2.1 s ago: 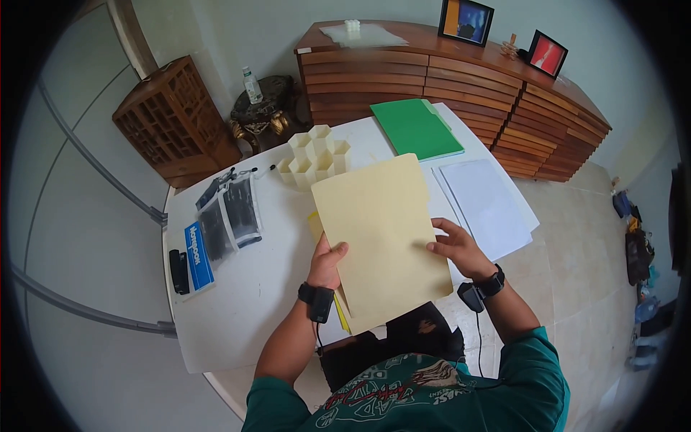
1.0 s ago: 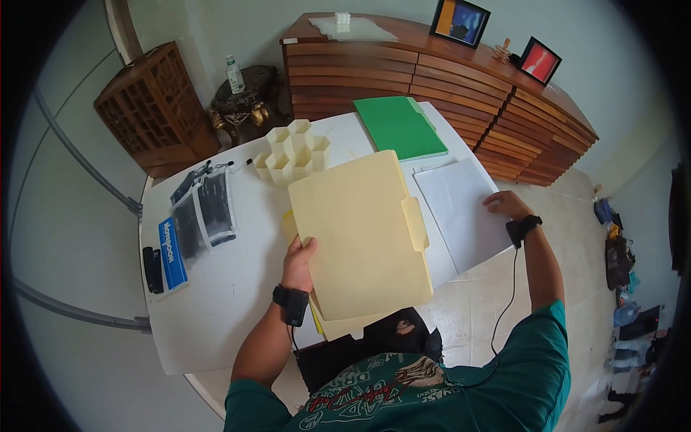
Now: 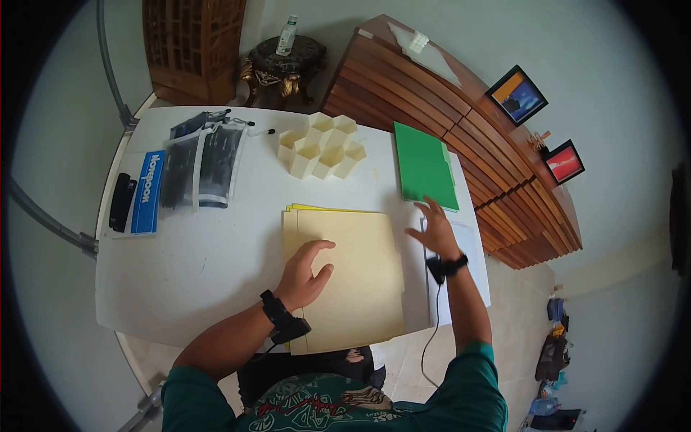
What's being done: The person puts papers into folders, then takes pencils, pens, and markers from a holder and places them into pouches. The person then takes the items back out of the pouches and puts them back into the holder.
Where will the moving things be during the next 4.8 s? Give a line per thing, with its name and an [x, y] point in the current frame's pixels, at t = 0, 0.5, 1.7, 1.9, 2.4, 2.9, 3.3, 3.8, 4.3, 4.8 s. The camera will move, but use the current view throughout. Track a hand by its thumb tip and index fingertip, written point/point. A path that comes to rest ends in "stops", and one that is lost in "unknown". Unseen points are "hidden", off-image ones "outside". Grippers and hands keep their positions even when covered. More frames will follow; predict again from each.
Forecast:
green folder: [424, 165] [422, 160] [374, 277] [375, 280] [371, 280] [356, 273] [346, 273] stops
white paper sheets: hidden hidden hidden hidden [432, 337] [452, 278] stops
left hand: [329, 267]/[331, 247] [325, 264]/[329, 248] [328, 266]/[335, 245] [327, 267]/[334, 244] [326, 260]/[328, 245] [315, 259]/[314, 232] [307, 254]/[293, 224] [318, 265]/[319, 233] [325, 270]/[328, 245] [324, 266]/[327, 243]
right hand: [408, 232]/[417, 203] [413, 203]/[415, 190] [421, 308]/[439, 278] [435, 307]/[435, 275] [429, 305]/[425, 302] [476, 281]/[478, 271] [394, 297]/[405, 266] [407, 269]/[417, 234] [417, 203]/[418, 191] [421, 201]/[419, 194]

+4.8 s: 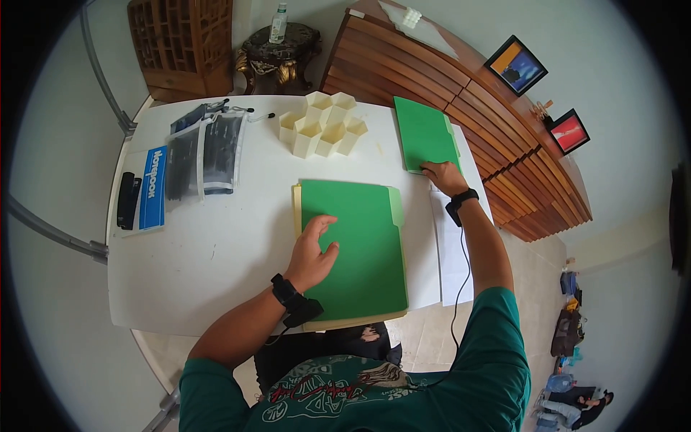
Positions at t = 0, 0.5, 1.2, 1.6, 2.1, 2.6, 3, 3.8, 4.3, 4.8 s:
green folder: [425, 135] [425, 135] [426, 135] [435, 207] [390, 246] [393, 250] [395, 253] [382, 233] [390, 246] [315, 209]
left hand: [333, 242]/[334, 219] [334, 243]/[334, 221] [333, 244]/[335, 222] [340, 248]/[351, 223] [346, 256]/[353, 227] [347, 256]/[351, 225] [347, 258]/[351, 226] [333, 242]/[340, 219] [321, 239]/[304, 194] [341, 260]/[346, 217]
right hand: [426, 173]/[424, 166] [427, 171]/[425, 166] [430, 167]/[425, 163] [419, 272]/[422, 273] [440, 264]/[455, 239] [449, 258]/[458, 221] [442, 288]/[428, 261] [489, 252]/[489, 244] [417, 265]/[415, 244] [420, 182]/[426, 154]

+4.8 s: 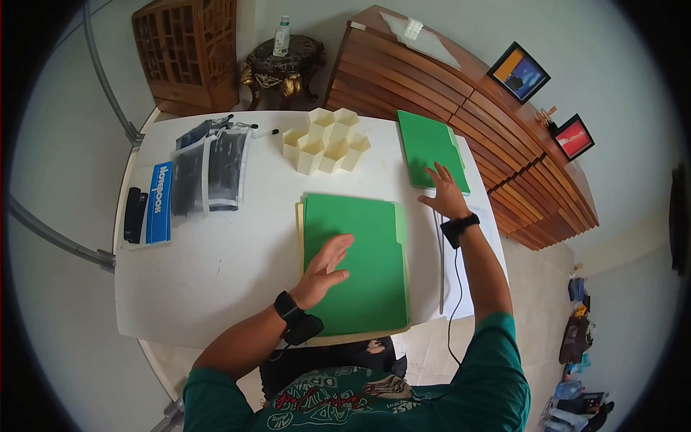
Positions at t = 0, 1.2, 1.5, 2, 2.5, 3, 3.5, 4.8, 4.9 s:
green folder: [432, 151] [426, 227] [385, 276] [390, 280] [387, 271] [379, 257] [363, 263] [314, 222] [314, 222]
green folder: hidden [435, 160] [435, 160] [435, 160] [435, 160] [435, 160] [435, 160] [425, 145] [425, 139]
white paper sheets: hidden hidden hidden hidden [442, 330] [470, 265] [455, 273] stops
left hand: [344, 277]/[349, 235] [340, 251]/[343, 231] [347, 270]/[354, 241] [345, 272]/[354, 240] [341, 261]/[348, 237] [329, 250]/[333, 228] [322, 258]/[308, 213] [336, 261]/[337, 229] [334, 257]/[334, 226]
right hand: [423, 196]/[429, 168] [428, 282]/[427, 278] [423, 319]/[432, 299] [441, 286]/[438, 261] [440, 295]/[434, 284] [498, 261]/[499, 255] [410, 273]/[411, 264] [435, 177]/[432, 176] [448, 168]/[446, 167]

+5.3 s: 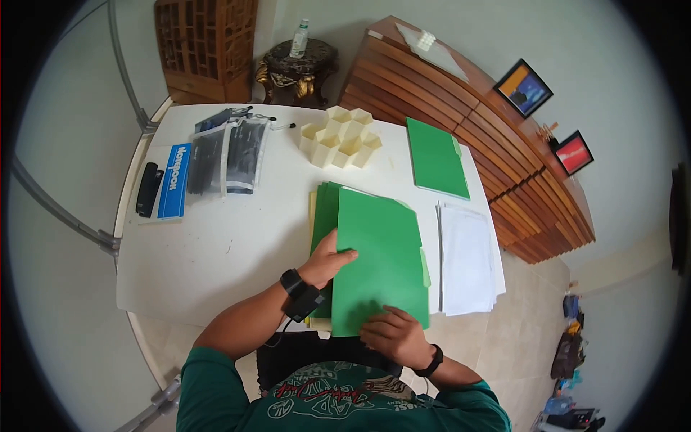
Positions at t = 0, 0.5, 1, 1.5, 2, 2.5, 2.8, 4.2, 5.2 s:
green folder: [379, 262] [391, 260] [390, 259] [382, 252] [381, 249] [364, 253] stops
green folder: [436, 158] [436, 158] [436, 158] [436, 158] [436, 158] [436, 158] [436, 158] [392, 253] [394, 255]
white paper sheets: hidden hidden hidden [470, 254] [472, 236] stops
left hand: [356, 253]/[360, 227] [354, 252]/[359, 223] [356, 253]/[360, 223] [346, 239]/[350, 219] [345, 237]/[349, 217] [352, 253]/[356, 218] [350, 248]/[354, 221] [353, 248]/[360, 221] [352, 247]/[359, 223]
right hand: [373, 341]/[370, 332] [437, 273]/[448, 245] [426, 292]/[415, 275] [475, 273]/[472, 266] [461, 268]/[453, 253] [432, 240]/[438, 223] [422, 193]/[427, 171] [440, 263]/[451, 234] [431, 286]/[418, 263]

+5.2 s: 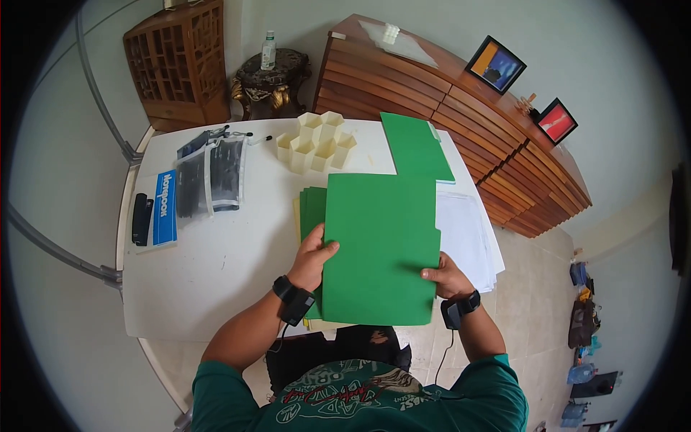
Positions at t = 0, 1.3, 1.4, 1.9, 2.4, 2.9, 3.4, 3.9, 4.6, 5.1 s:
green folder: [380, 248] [355, 247] [355, 247] [355, 247] [355, 247] [355, 247] [355, 247] [355, 247] [355, 247] hidden
green folder: [417, 146] [417, 146] [417, 146] [417, 146] [413, 144] [414, 133] [356, 249] [371, 245] [370, 249] [364, 242]
left hand: [339, 246]/[342, 222] [334, 246]/[331, 213] [333, 250]/[335, 220] [329, 244]/[332, 220] unknown
right hand: [421, 273]/[406, 253] [415, 242]/[418, 226] [413, 213]/[417, 194] [404, 179]/[407, 173] [413, 174]/[399, 165] [420, 160]/[415, 155] [363, 340]/[354, 333] [423, 247]/[424, 218] [449, 262]/[444, 253] [470, 245]/[472, 237]

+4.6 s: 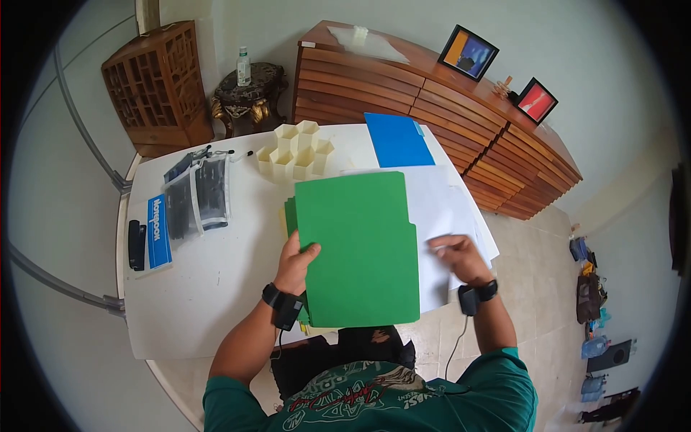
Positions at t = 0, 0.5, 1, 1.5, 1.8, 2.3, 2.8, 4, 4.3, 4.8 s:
green folder: [358, 249] [353, 244] [341, 248] stops
blue folder: [398, 140] [398, 140] [398, 140] [398, 140] [394, 138] [394, 120] [347, 243] [363, 263] [364, 262] [372, 263]
white paper sheets: [430, 225] [443, 232] stops
white paper sheets: hidden hidden hidden hidden hidden hidden hidden [380, 191] [383, 191] [426, 213]
left hand: [319, 245]/[320, 225] [312, 240]/[314, 222] [309, 242]/[296, 209] [325, 254]/[317, 227] [325, 253]/[318, 228] [321, 249]/[316, 227] [326, 255]/[325, 233] [331, 269]/[333, 242] stops
right hand: [437, 253]/[430, 245] [459, 234]/[460, 226] [401, 243]/[401, 227] [382, 174]/[386, 157] [385, 170]/[383, 154] [408, 138]/[411, 140] [345, 327]/[341, 319] [412, 267]/[400, 242] [412, 278]/[398, 252] [407, 292]/[399, 272]

